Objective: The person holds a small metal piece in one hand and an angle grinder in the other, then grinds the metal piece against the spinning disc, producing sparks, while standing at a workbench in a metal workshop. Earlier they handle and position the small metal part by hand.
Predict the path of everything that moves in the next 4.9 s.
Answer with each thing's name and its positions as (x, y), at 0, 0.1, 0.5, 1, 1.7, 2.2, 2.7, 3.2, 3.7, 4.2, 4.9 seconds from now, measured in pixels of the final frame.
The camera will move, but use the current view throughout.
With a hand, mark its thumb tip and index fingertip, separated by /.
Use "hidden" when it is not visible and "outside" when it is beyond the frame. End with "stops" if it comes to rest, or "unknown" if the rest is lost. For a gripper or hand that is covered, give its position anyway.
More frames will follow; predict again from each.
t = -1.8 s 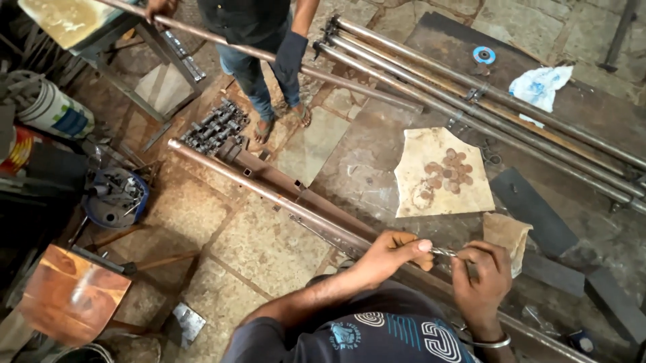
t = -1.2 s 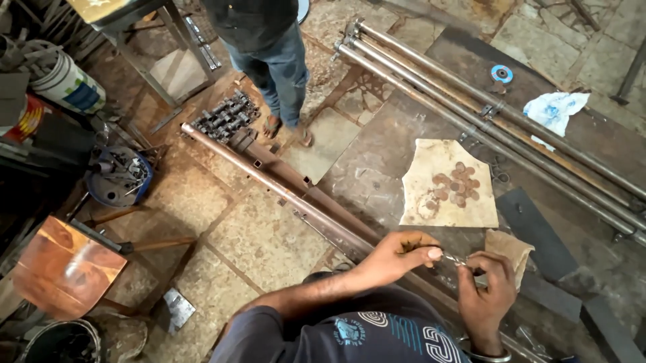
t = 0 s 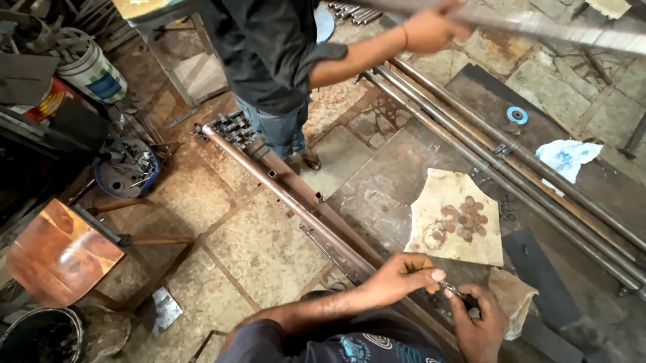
left hand: (439, 275)/(434, 285) (439, 275)/(433, 287) (439, 274)/(435, 288) (440, 278)/(432, 289) (438, 278)/(440, 270) (436, 274)/(436, 266) (433, 275)/(434, 267) (433, 277)/(432, 269) (433, 276)/(430, 270) (430, 275)/(427, 269) (429, 274)/(433, 267)
right hand: (450, 294)/(463, 291) (450, 294)/(462, 291) (451, 296)/(464, 292) (452, 297)/(462, 293) (451, 293)/(461, 290) (444, 296)/(456, 289) (446, 298)/(457, 291) (446, 301)/(457, 295) (444, 301)/(454, 294) stops

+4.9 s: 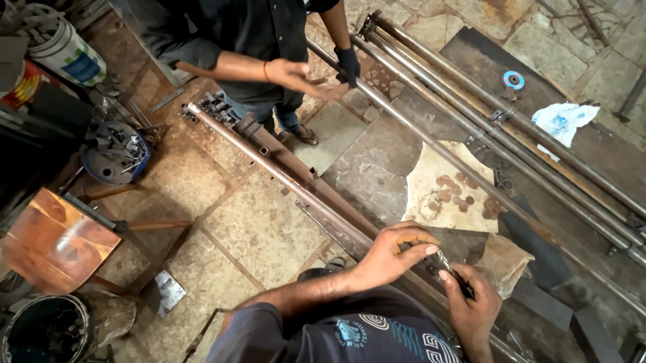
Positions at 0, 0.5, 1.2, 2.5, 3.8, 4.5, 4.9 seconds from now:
small metal drill bit: (449, 268) (449, 266) (449, 266) (444, 268) outside outside outside
left hand: (432, 251)/(436, 243) (434, 251)/(434, 245) (433, 254)/(435, 245) (424, 265)/(425, 254) outside outside outside
right hand: (443, 274)/(452, 267) (447, 274)/(456, 267) (447, 272)/(457, 267) (446, 274)/(451, 268) outside outside outside

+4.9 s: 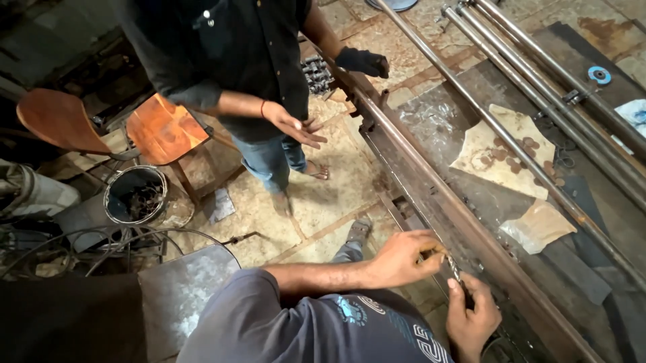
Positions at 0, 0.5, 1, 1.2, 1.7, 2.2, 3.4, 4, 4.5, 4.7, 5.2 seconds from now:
small metal drill bit: (455, 272) (485, 283) (485, 283) (483, 277) (483, 271) (463, 266) (471, 289) (479, 236) (486, 202) (484, 205) (531, 261)
left hand: (439, 261)/(443, 252) (477, 274)/(483, 268) (481, 280)/(489, 273) (478, 274)/(487, 268) (476, 268)/(484, 261) (463, 259)/(468, 253) (475, 274)/(473, 275) (479, 215)/(477, 222) (478, 185)/(478, 191) (477, 185)/(478, 193) (525, 249)/(520, 248)
right hand: (453, 281)/(462, 274) (480, 294)/(476, 286) (478, 293)/(480, 281) (477, 289)/(481, 277) (477, 282)/(482, 271) (458, 279)/(450, 273) (460, 300)/(454, 295) (479, 253)/(474, 245) (489, 219)/(486, 215) (485, 218)/(485, 215) (531, 271)/(532, 267)

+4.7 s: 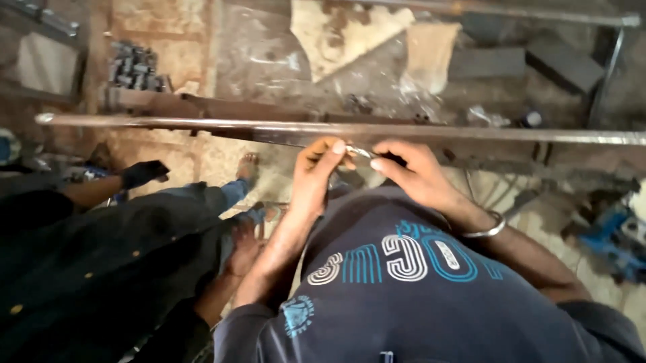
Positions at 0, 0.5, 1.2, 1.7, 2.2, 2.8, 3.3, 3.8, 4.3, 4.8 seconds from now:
small metal drill bit: (363, 153) (430, 148) (432, 137) (445, 145) (429, 164) (484, 137) (454, 88) (433, 105) (472, 112) (514, 119)
long steel pipe: (404, 131) (404, 131) (404, 131) (404, 131) (404, 131) (404, 131) (404, 131) (404, 131) (422, 134) (409, 141)
left hand: (339, 147)/(349, 148) (432, 146)/(429, 143) (430, 132)/(429, 134) (444, 144)/(444, 143) (423, 162)/(426, 164) (412, 156)/(416, 161) (391, 170)/(397, 173) (337, 170)/(344, 173) (256, 145)/(259, 143) (276, 114)/(282, 115)
right hand: (376, 164)/(374, 154) (454, 154)/(451, 146) (456, 146)/(453, 136) (472, 149)/(464, 150) (448, 171)/(445, 170) (490, 142)/(488, 140) (467, 91)/(466, 88) (444, 105)/(449, 98) (481, 146)/(495, 132) (486, 171)/(495, 153)

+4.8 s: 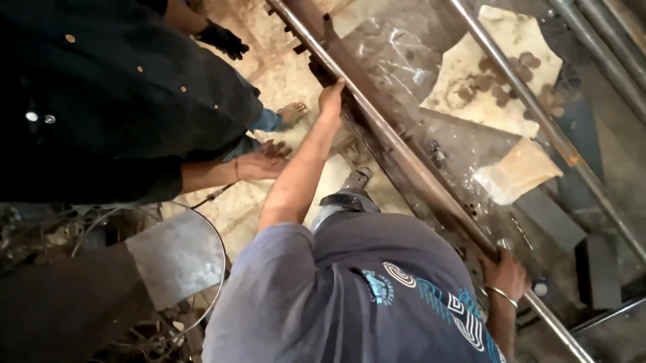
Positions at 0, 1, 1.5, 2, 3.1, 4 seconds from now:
long steel pipe: (434, 187) (474, 232) (490, 252) (486, 249) (488, 252) (460, 227)
right hand: (477, 259)/(495, 251) (521, 266)/(511, 263) (546, 301)/(534, 296) (562, 318)/(549, 312) (571, 335)/(559, 330) (595, 349)/(582, 340)

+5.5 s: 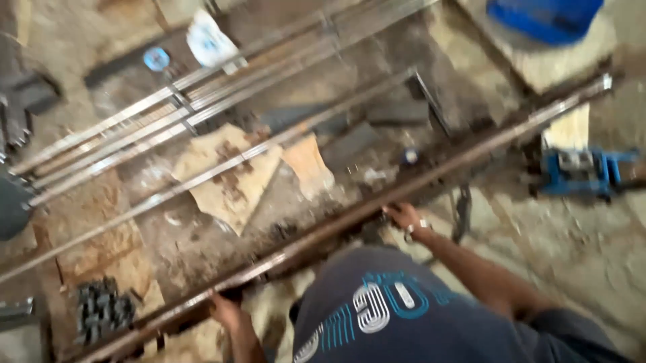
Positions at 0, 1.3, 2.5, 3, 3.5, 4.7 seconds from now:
long steel pipe: (348, 218) (351, 216) (351, 216) (363, 191) (347, 208) (347, 208)
teal angle grinder: hidden hidden hidden (421, 82) (412, 88) (384, 112)
left hand: (208, 289)/(215, 293) outside (351, 268)/(347, 259) (352, 241)/(343, 239) (365, 352)/(368, 355) (403, 351)/(404, 358)
right hand: (384, 209)/(386, 211) (368, 171)/(368, 168) (453, 223)/(455, 230) (468, 112)/(468, 116) (410, 103)/(412, 90) (407, 108)/(394, 120)

